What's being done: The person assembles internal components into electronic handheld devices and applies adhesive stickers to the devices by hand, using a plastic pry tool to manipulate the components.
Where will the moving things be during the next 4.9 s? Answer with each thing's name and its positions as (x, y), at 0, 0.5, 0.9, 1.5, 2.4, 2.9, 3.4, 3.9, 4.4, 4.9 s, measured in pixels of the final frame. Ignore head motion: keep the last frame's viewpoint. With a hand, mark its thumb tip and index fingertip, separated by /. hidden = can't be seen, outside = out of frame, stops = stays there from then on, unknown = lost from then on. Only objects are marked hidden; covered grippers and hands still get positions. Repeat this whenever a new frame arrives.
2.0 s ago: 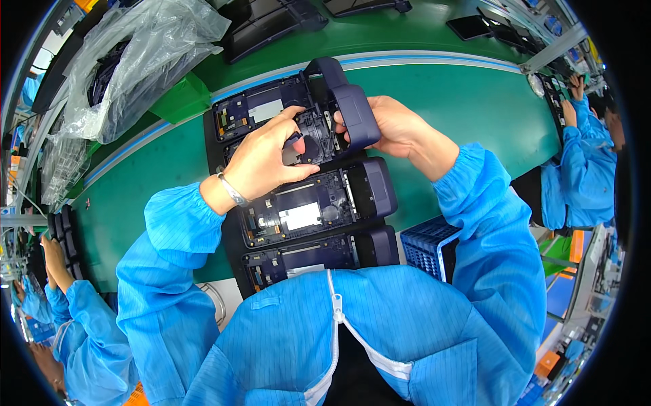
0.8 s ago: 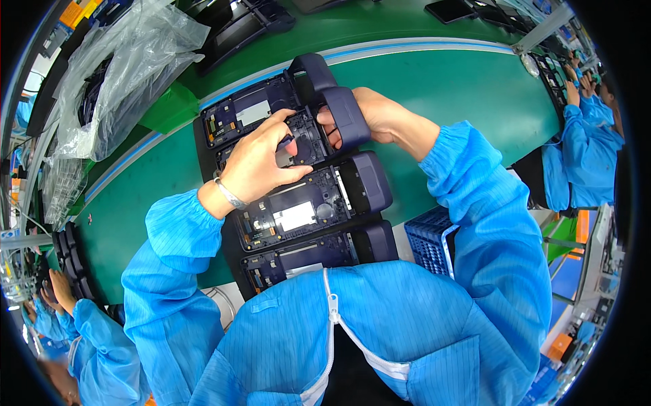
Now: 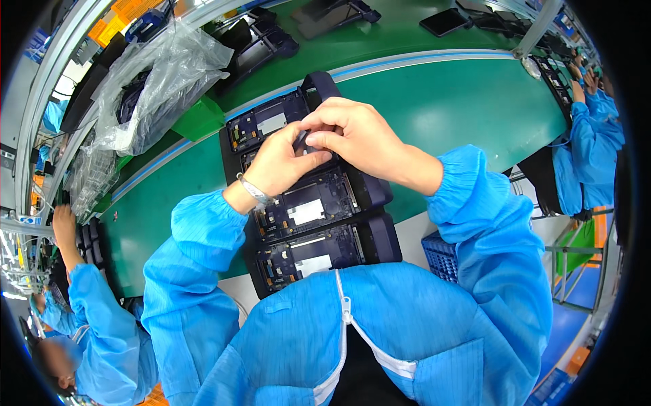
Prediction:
dark blue handheld device housing: (317, 201) (317, 201) (317, 201) (317, 201) (328, 194) (328, 193) (329, 193) (330, 196) (328, 191) (322, 202)
thin dark plastic strip: (302, 140) (326, 145) (335, 150) (344, 170) (391, 160) (396, 148) hidden hidden hidden hidden
thin dark plastic strip: hidden hidden (287, 155) (291, 174) hidden hidden hidden hidden hidden (321, 195)
thin dark plastic strip: hidden (306, 159) (283, 156) (285, 175) hidden hidden hidden hidden hidden hidden
left hand: (326, 159)/(316, 136) (330, 164)/(331, 158) (314, 155)/(313, 151) (325, 174)/(318, 164) (322, 219)/(307, 203) (325, 223)/(306, 204) (325, 224)/(307, 207) (328, 226)/(309, 209) (325, 221)/(308, 206) (345, 217)/(339, 194)
right hand: (318, 134)/(310, 124) (344, 136)/(342, 130) (360, 144)/(356, 138) (369, 167)/(357, 164) (396, 160)/(391, 164) (399, 149)/(394, 152) (364, 183)/(358, 179) (351, 191)/(354, 179) (356, 167)/(355, 167) (340, 191)/(334, 176)

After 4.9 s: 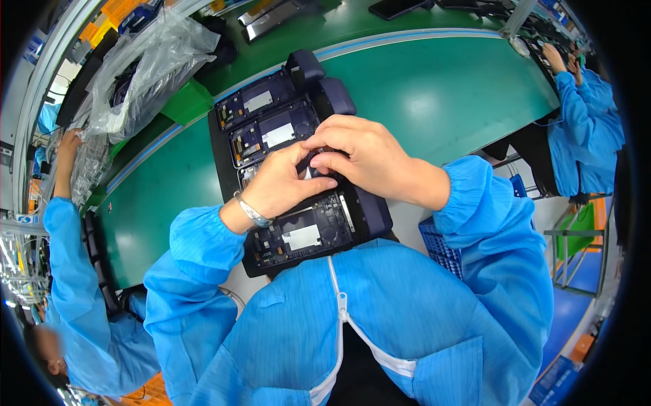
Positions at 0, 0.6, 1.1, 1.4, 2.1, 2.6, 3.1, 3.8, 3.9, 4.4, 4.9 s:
thin dark plastic strip: (305, 162) (335, 140) (343, 139) (375, 133) hidden hidden hidden hidden hidden hidden hidden
thin dark plastic strip: hidden (285, 149) (285, 156) (307, 163) hidden hidden hidden hidden (113, 78) hidden hidden
left hand: (332, 185)/(325, 163) (311, 151)/(314, 146) (323, 160)/(316, 154) (339, 174)/(333, 159) (314, 254)/(309, 211) (315, 258)/(309, 215) (315, 258)/(306, 212) (138, 115)/(145, 99) (116, 85)/(120, 76) (130, 68)/(130, 65) (79, 1)/outside
right hand: (324, 155)/(317, 141) (357, 129)/(357, 125) (366, 144)/(359, 138) (384, 126)/(373, 120) (379, 198)/(378, 190) (358, 218)/(352, 210) (350, 215)/(351, 200) (419, 162)/(410, 150) (418, 151)/(411, 140) (424, 122)/(419, 117) (429, 120)/(424, 118)

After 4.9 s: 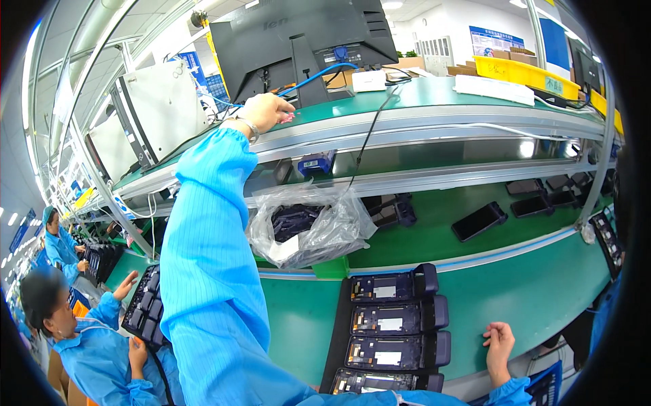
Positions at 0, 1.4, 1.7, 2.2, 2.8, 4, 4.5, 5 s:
left hand: (285, 115)/(289, 108) (276, 98)/(275, 96) (302, 88)/(310, 89) (391, 270)/(399, 263) (359, 312)/(371, 312) (383, 325)/(391, 326) (367, 319)/(376, 318) (333, 340)/(339, 332)
right hand: (494, 329)/(492, 327) (496, 329)/(493, 327) (499, 286)/(501, 269) (401, 273)/(393, 268) (375, 328)/(369, 319) (401, 324)/(400, 316) (412, 315)/(415, 312) (404, 326)/(405, 324)

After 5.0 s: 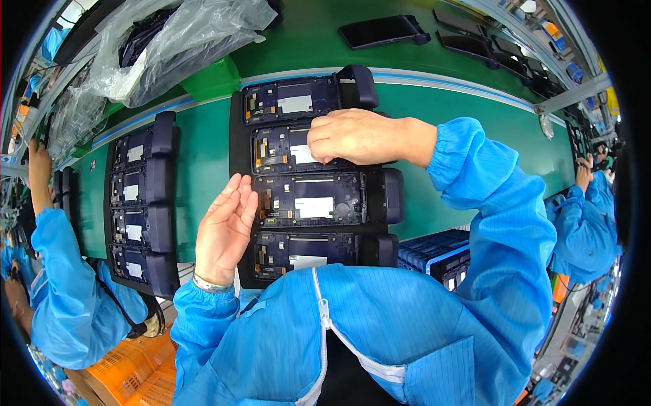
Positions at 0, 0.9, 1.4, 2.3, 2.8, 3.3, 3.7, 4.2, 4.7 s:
left hand: (232, 192)/(238, 176) (219, 200)/(222, 182) (216, 199)/(221, 183) (241, 192)/(261, 171) (270, 196)/(290, 173) (281, 181)/(298, 173) (294, 190)/(311, 181) (231, 230)/(241, 211) (229, 238)/(239, 223)
right hand: (331, 157)/(333, 155) (334, 159)/(331, 156) (337, 161)/(334, 159) (339, 167)/(325, 159) (305, 205)/(299, 200) (298, 188)/(288, 179) (311, 197)/(300, 189) (356, 207)/(359, 204) (338, 212)/(340, 208)

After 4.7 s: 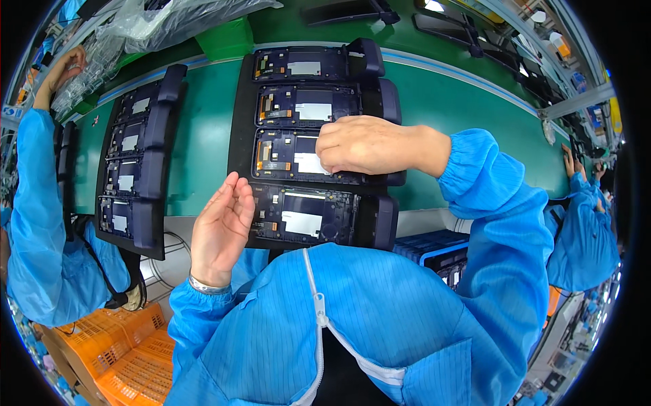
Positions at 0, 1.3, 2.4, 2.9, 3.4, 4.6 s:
left hand: (222, 188)/(234, 175) (217, 181)/(228, 170) (273, 179)/(303, 170) (283, 183)/(305, 170) (280, 190)/(304, 181) (294, 250)/(315, 259)
right hand: (336, 169)/(339, 166) (358, 180)/(344, 171) (319, 203)/(308, 196) (316, 192)/(314, 180) (321, 209)/(314, 197) (330, 234)/(329, 229)

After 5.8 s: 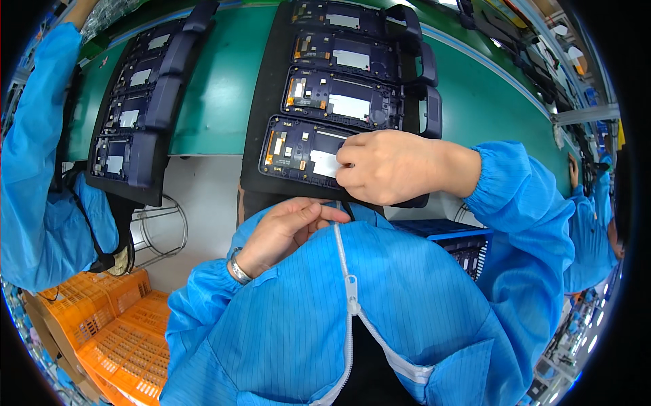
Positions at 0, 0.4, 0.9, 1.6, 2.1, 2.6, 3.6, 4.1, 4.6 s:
dark blue handheld device housing: (351, 18) (351, 18) (351, 18) (351, 18) (351, 18) (356, 18) (382, 24) (236, 26) (236, 26)
dark blue handheld device housing: (361, 56) (361, 56) (361, 56) (361, 56) (361, 56) (370, 58) (397, 65) (274, 56) (274, 56)
dark blue handheld device housing: (359, 101) (359, 101) (359, 101) (359, 101) (359, 101) (372, 104) (408, 115) (305, 97) (305, 97)
dark blue handheld device housing: (334, 157) (334, 157) (334, 157) (334, 157) (334, 157) (355, 160) (402, 163) (354, 149) (354, 149)
black foam tray: (344, 75) (344, 75) (344, 75) (344, 75) (344, 75) (352, 75) (396, 87) (292, 77) (292, 77)
left hand: (321, 202)/(343, 217) (317, 200)/(341, 214) (320, 201)/(342, 215) (318, 202)/(335, 209) (309, 204)/(327, 204) (218, 115)/(226, 97) (347, 57)/(363, 54) (254, 67)/(267, 72) (83, 162)/(84, 156)
right hand: (366, 189)/(367, 182) (380, 184)/(364, 171) (378, 194)/(382, 184) (375, 190)/(376, 186) (467, 170)/(464, 151) (406, 192)/(396, 176) (453, 200)/(449, 194) (347, 184)/(351, 175) (160, 111)/(161, 108)

